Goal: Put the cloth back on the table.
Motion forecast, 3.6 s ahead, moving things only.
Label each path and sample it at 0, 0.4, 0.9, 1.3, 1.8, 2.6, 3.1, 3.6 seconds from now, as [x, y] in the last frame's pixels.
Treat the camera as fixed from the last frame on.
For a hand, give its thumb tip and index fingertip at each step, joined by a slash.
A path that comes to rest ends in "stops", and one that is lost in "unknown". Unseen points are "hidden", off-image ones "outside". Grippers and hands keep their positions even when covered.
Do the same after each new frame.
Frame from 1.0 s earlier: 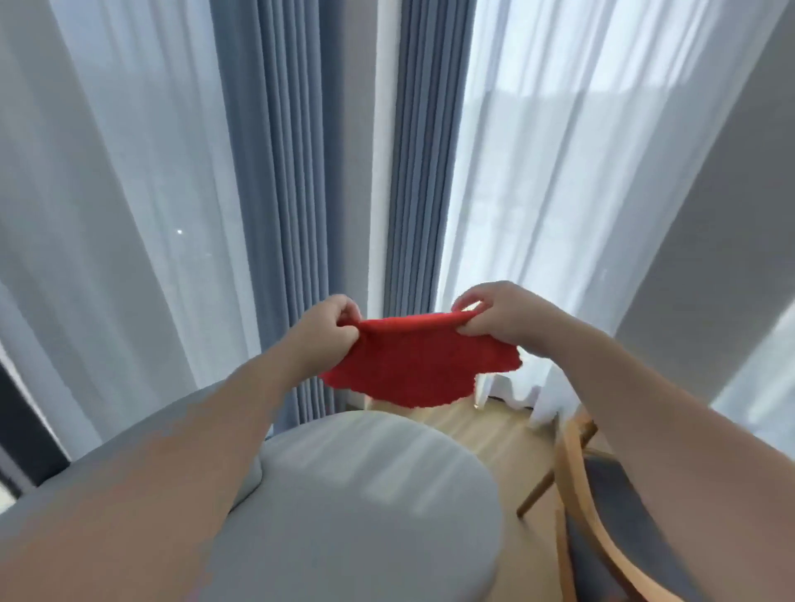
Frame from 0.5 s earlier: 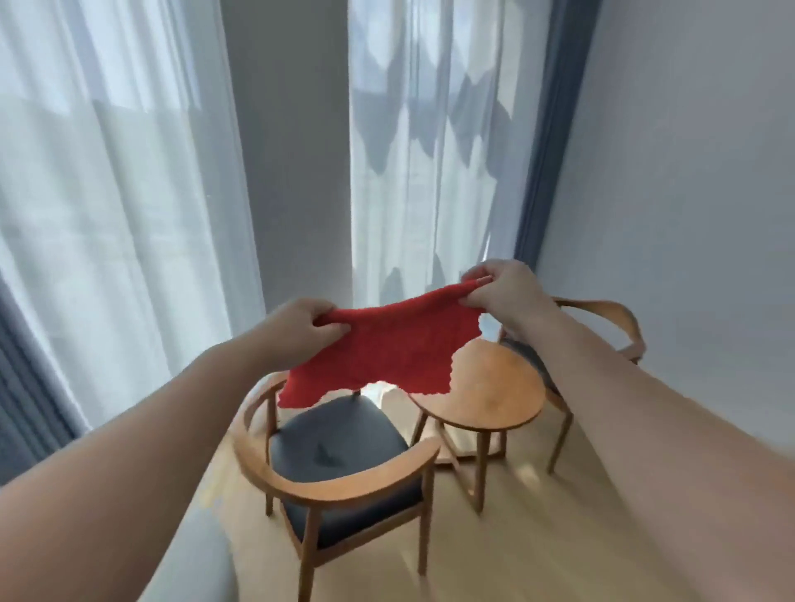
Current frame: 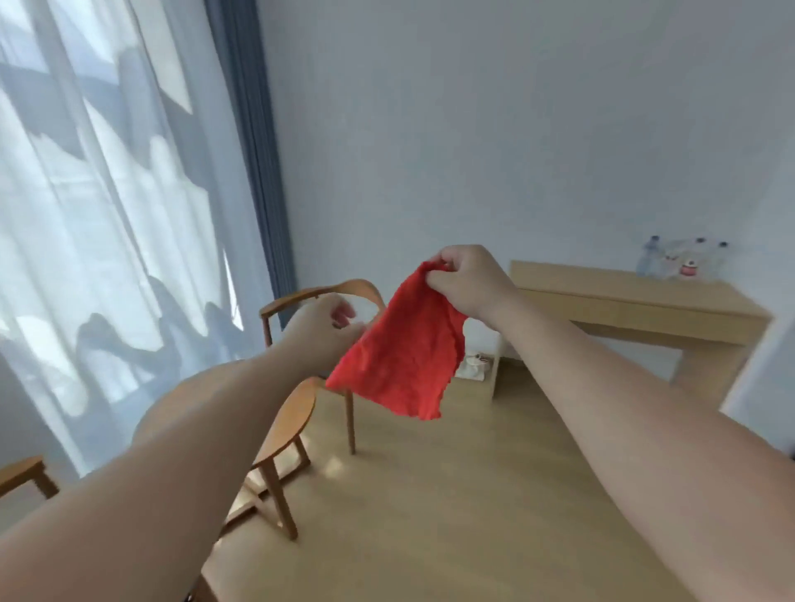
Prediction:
red cloth: [407, 346] [507, 344] [547, 319] [592, 273] [571, 273] [557, 264] [545, 275] [541, 278]
left hand: [368, 321]/[357, 323] [493, 299]/[498, 297] [574, 274]/[561, 279] [621, 237]/[606, 229] [576, 235]/[574, 231] [535, 246]/[530, 249] [523, 266]/[517, 260] [525, 274]/[517, 272]
right hand: [431, 276]/[419, 277] [514, 269]/[507, 271] [620, 294]/[625, 290] [610, 294]/[600, 308] [599, 271]/[598, 281] [581, 256]/[583, 253] [562, 269]/[561, 266] [550, 278]/[550, 274]

